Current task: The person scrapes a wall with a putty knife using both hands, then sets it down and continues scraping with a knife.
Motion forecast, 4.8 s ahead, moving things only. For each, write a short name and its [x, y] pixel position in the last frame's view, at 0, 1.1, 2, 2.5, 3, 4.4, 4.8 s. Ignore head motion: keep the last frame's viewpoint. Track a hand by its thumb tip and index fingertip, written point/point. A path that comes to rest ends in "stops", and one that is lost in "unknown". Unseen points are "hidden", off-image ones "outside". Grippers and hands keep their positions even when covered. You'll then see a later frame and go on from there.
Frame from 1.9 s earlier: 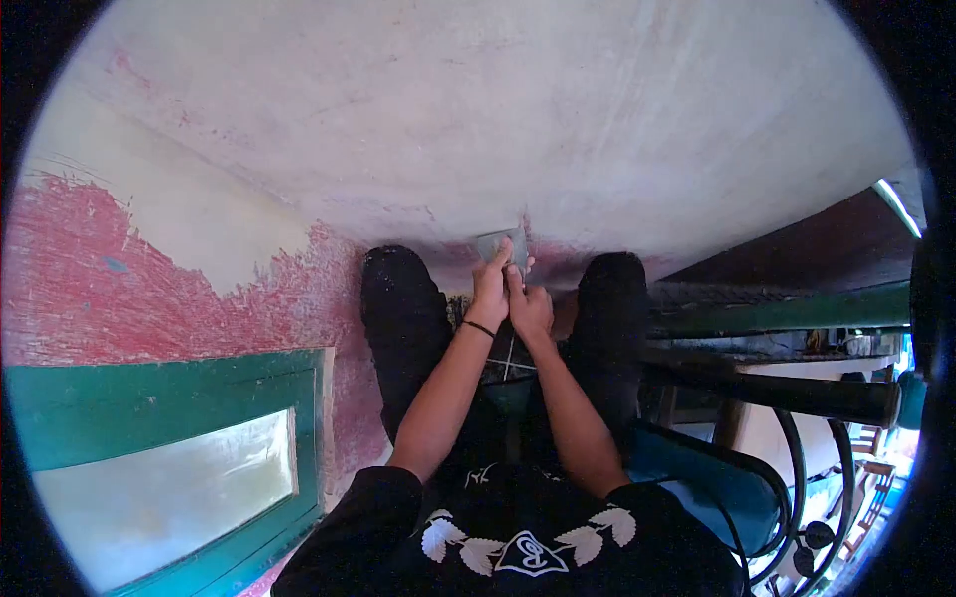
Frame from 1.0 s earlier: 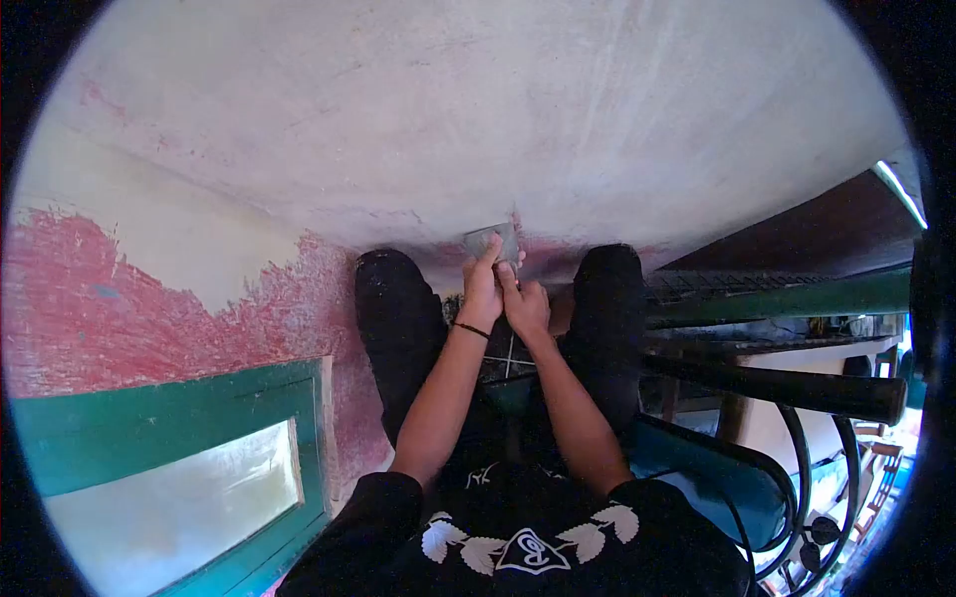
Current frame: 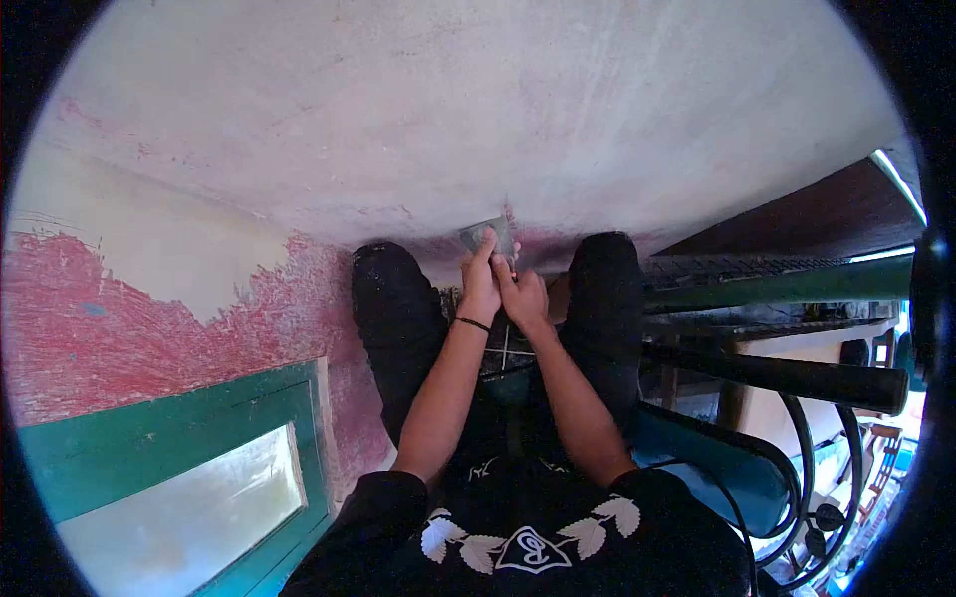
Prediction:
metal putty knife: [490, 239] [486, 232] [497, 297] [556, 253] [539, 232] [531, 244] [530, 241]
left hand: [488, 229]/[503, 232] [483, 223]/[495, 225] [459, 261]/[472, 264] [500, 236]/[509, 232] [489, 222]/[515, 239] [509, 235]/[552, 244] [507, 232]/[548, 239]
right hand: [497, 259]/[512, 280] [491, 253]/[501, 271] [515, 318]/[516, 305] [596, 277]/[603, 267] [566, 223]/[587, 228] [542, 260]/[533, 267] [540, 268]/[532, 274]

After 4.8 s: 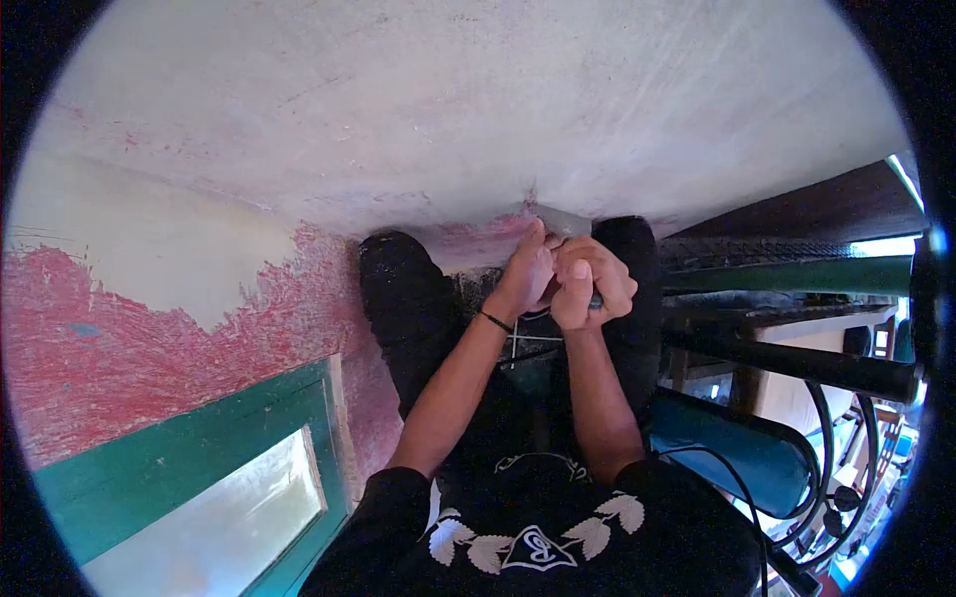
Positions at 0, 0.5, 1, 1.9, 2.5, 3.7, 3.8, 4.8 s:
left hand: [535, 218]/[574, 225] [534, 221]/[564, 220] [541, 241]/[550, 222] [539, 254]/[545, 225] [543, 257]/[550, 227] [537, 256]/[549, 224] [543, 261]/[551, 226] [531, 251]/[542, 225]

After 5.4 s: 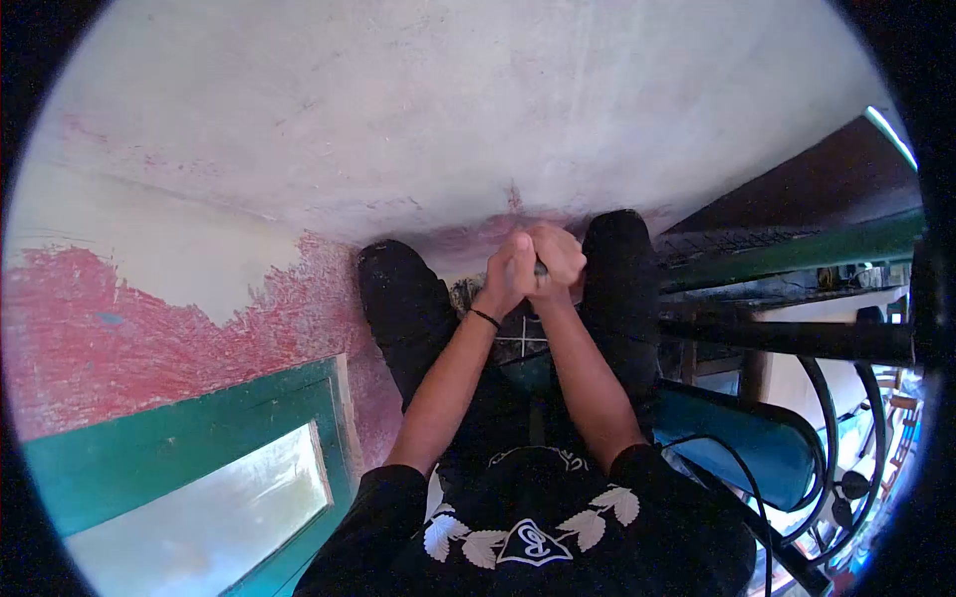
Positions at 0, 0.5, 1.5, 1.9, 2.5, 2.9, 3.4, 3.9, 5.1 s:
metal putty knife: [530, 228] [536, 245] [483, 244] [497, 232] [492, 234] [491, 232] [490, 225] [491, 233] [494, 233]
left hand: [530, 254]/[541, 240] [510, 244]/[513, 243] [472, 238]/[468, 232] [502, 234]/[507, 233] [497, 235]/[503, 236] [496, 226]/[500, 230] [495, 222]/[498, 224] [495, 227]/[502, 236] [491, 226]/[500, 233]
right hand: [527, 235]/[526, 241] [585, 225]/[576, 249] [509, 257]/[506, 268] [510, 249]/[510, 271] [504, 247]/[508, 268] [503, 241]/[505, 261] stops

